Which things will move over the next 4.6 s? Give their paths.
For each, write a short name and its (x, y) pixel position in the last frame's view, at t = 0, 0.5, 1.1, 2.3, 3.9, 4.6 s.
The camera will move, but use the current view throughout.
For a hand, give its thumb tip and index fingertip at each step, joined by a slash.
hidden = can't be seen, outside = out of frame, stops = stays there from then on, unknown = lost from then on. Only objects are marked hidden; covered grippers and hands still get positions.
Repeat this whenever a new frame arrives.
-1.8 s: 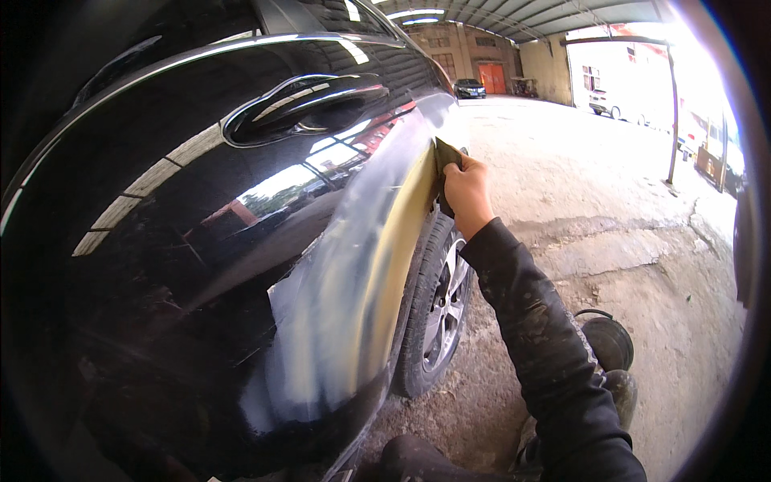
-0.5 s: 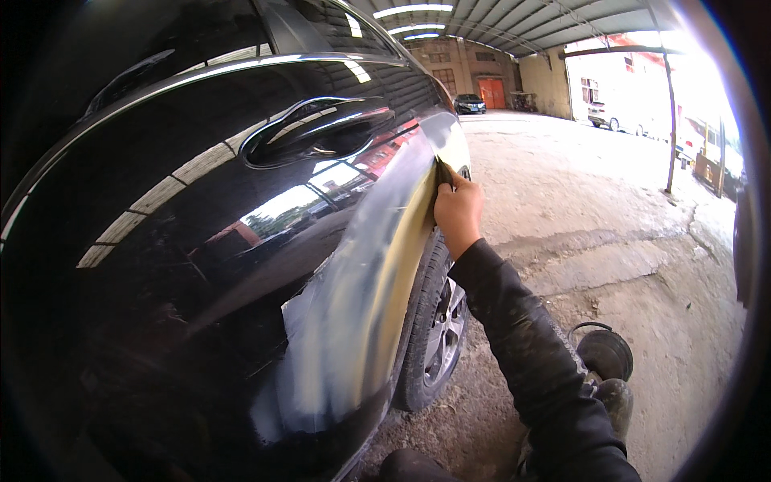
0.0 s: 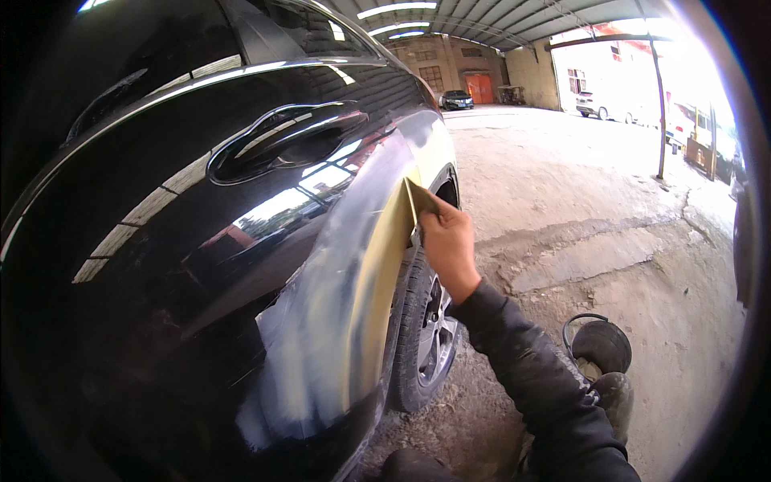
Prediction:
thin metal putty spreader: (419, 205) (432, 189) (421, 184) (386, 284) (402, 405) (413, 432)
metal plate with yellow filler: hidden hidden hidden outside outside (360, 464)
right hand: (430, 212)/(422, 189) (434, 192)/(426, 171) (422, 199)/(418, 173) (395, 303)/(379, 263) (408, 426)/(393, 414) (442, 451)/(414, 441)

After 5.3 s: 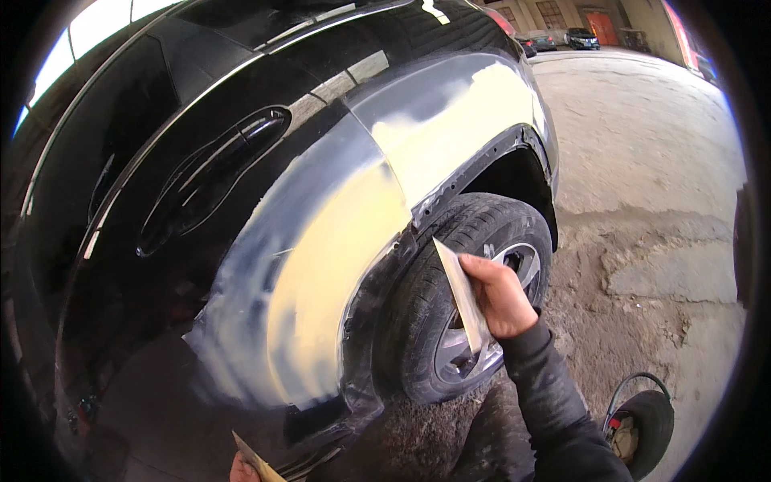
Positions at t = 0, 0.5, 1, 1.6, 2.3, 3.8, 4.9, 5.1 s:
thin metal putty spreader: (463, 295) (452, 243) (460, 196) (409, 376) (406, 169) (401, 305) (366, 335) (386, 353)
metal plate with yellow filler: (257, 462) (255, 464) (282, 455) (285, 453) (311, 469) (293, 458) (308, 461) (310, 462)
left hand: (247, 469)/(253, 450) (242, 472)/(248, 453) (263, 458)/(269, 441) (268, 457)/(253, 440) (297, 474)/(274, 459) (261, 460)/(266, 443) (292, 468)/(275, 453) (300, 469)/(277, 453)
right hand: (467, 254)/(445, 265) (445, 219)/(435, 231) (461, 161)/(445, 172) (441, 370)/(427, 371) (420, 197)/(390, 180) (413, 284)/(431, 219) (371, 317)/(405, 245) (397, 341)/(395, 265)

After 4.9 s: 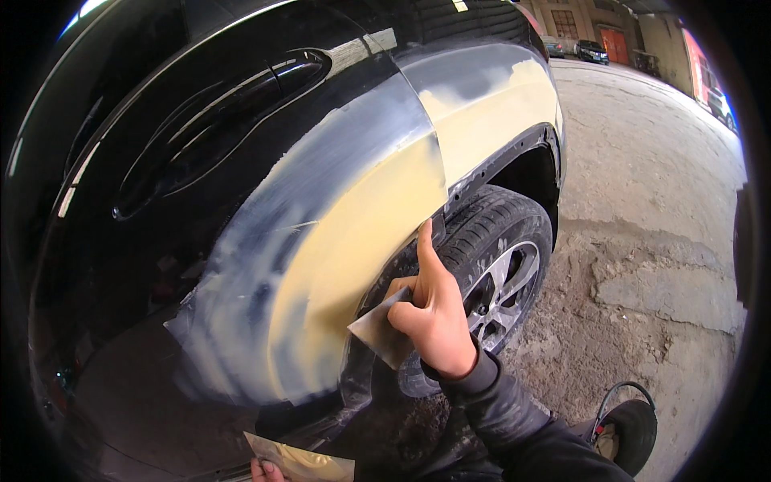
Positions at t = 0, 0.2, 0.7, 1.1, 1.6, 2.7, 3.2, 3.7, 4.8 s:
thin metal putty spreader: (383, 328) (405, 349) (423, 445) (424, 435) (425, 425) (494, 146) (433, 95) (357, 179) (291, 342)
metal plate with yellow filler: (301, 462) (303, 462) (389, 462) (391, 462) (379, 454) (332, 448) (323, 457) (332, 454) outside
left hand: (283, 469)/(265, 452) (292, 470)/(266, 452) (346, 444)/(357, 430) (357, 443)/(369, 443) (341, 442)/(352, 437) (325, 458)/(311, 440) (305, 468)/(315, 453) (324, 474)/(320, 456) (308, 476)/(315, 468)
right hand: (394, 308)/(430, 230) (419, 337)/(417, 251) (430, 440)/(389, 371) (400, 456)/(368, 404) (423, 432)/(388, 392) (504, 163)/(491, 135) (442, 105)/(424, 83) (374, 202)/(355, 156) (306, 370)/(262, 349)

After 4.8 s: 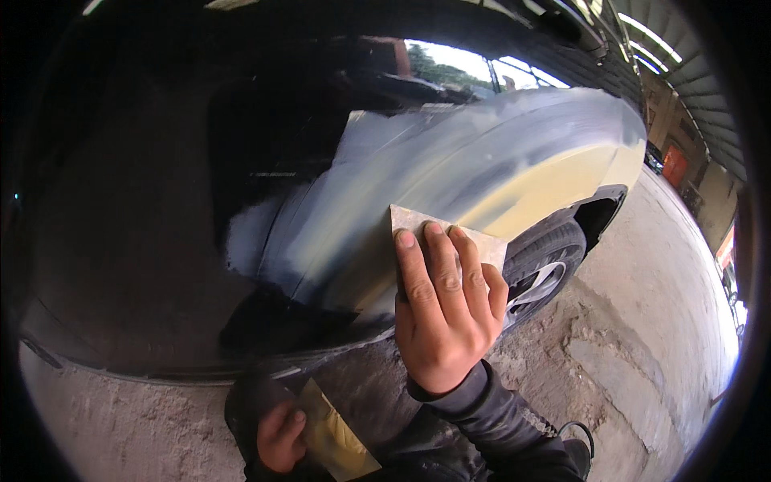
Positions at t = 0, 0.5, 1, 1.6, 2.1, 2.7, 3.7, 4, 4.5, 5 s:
thin metal putty spreader: (446, 241) (367, 330) (370, 411) (599, 236) (586, 167) (462, 286) (527, 276) (515, 258) (445, 295) (403, 337)
metal plate with yellow filler: (335, 434) (304, 436) (319, 411) (292, 380) (292, 397) (309, 414) (301, 407) (298, 408) (302, 410) (277, 404)
left hand: (291, 414)/(300, 406) (261, 417)/(270, 395) (293, 409)/(281, 395) (252, 386)/(263, 368) (270, 404)/(253, 382) (285, 412)/(267, 392) (261, 397)/(272, 376) (274, 410)/(264, 383) (285, 410)/(267, 385) (233, 399)/(229, 375)
right hand: (427, 283)/(409, 233) (350, 357)/(329, 329) (381, 434)/(356, 408) (605, 244)/(611, 225) (584, 192)/(596, 155) (431, 318)/(430, 275) (554, 271)/(565, 224) (545, 239)/(559, 203) (464, 283)/(516, 230) (410, 337)/(466, 270)

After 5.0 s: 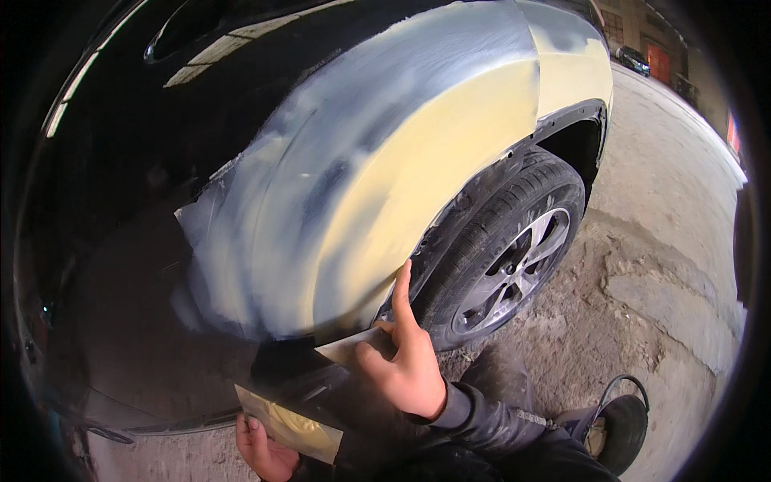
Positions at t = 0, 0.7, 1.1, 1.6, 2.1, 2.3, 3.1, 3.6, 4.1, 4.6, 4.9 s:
thin metal putty spreader: (358, 351) (393, 421) (410, 414) (430, 405) (481, 328) (486, 307) (538, 389) hidden hidden hidden hidden
metal plate with yellow filler: (289, 425) (321, 443) (396, 458) (371, 458) (323, 442) (324, 418) hidden hidden hidden hidden hidden
black rear car door: (120, 139) (120, 139) (120, 139) (120, 139) (120, 139) (120, 139) (113, 94) hidden hidden hidden hidden
left hand: (249, 427)/(243, 408) (278, 427)/(286, 405) (366, 428)/(380, 431) (331, 438)/(339, 427) (302, 437)/(305, 423) (312, 434)/(315, 418) unknown
right hand: (365, 349)/(413, 266) (393, 420)/(384, 354) (399, 452)/(388, 378) (433, 397)/(430, 332) (497, 306)/(493, 232) (511, 284)/(493, 216) (560, 346)/(524, 309) unknown

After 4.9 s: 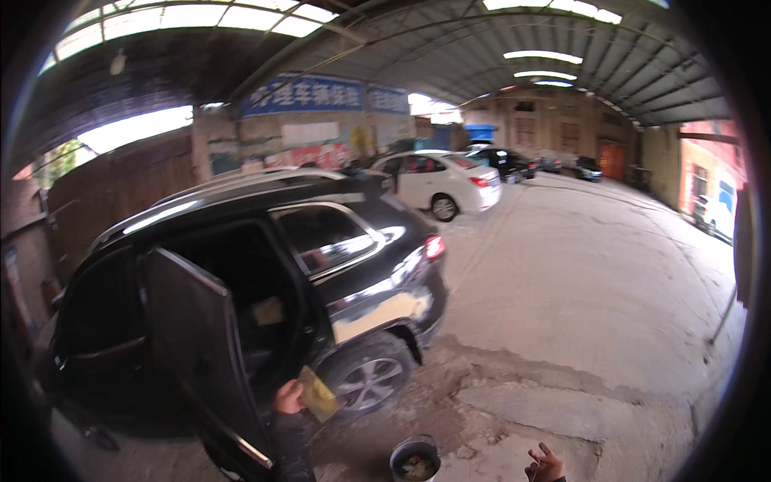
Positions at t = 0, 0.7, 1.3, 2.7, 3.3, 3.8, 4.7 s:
thin metal putty spreader: hidden (464, 481) (411, 449) (356, 283) (415, 322) (420, 302) (416, 297)
metal plate with yellow filler: (317, 394) (240, 476) (234, 462) (337, 274) (347, 260) hidden hidden
black rear car door: (207, 386) (157, 437) (156, 413) hidden hidden hidden hidden
left hand: (298, 385)/(302, 383) (221, 466)/(226, 467) (210, 457)/(216, 456) (325, 274)/(327, 280) (343, 246)/(345, 246) (340, 248)/(339, 244) (354, 251)/(355, 253)
right hand: (529, 467)/(531, 462) (468, 459)/(457, 451) (418, 438)/(409, 431) (336, 292)/(337, 280) (420, 319)/(421, 318) (419, 304)/(420, 303) (415, 300)/(419, 296)

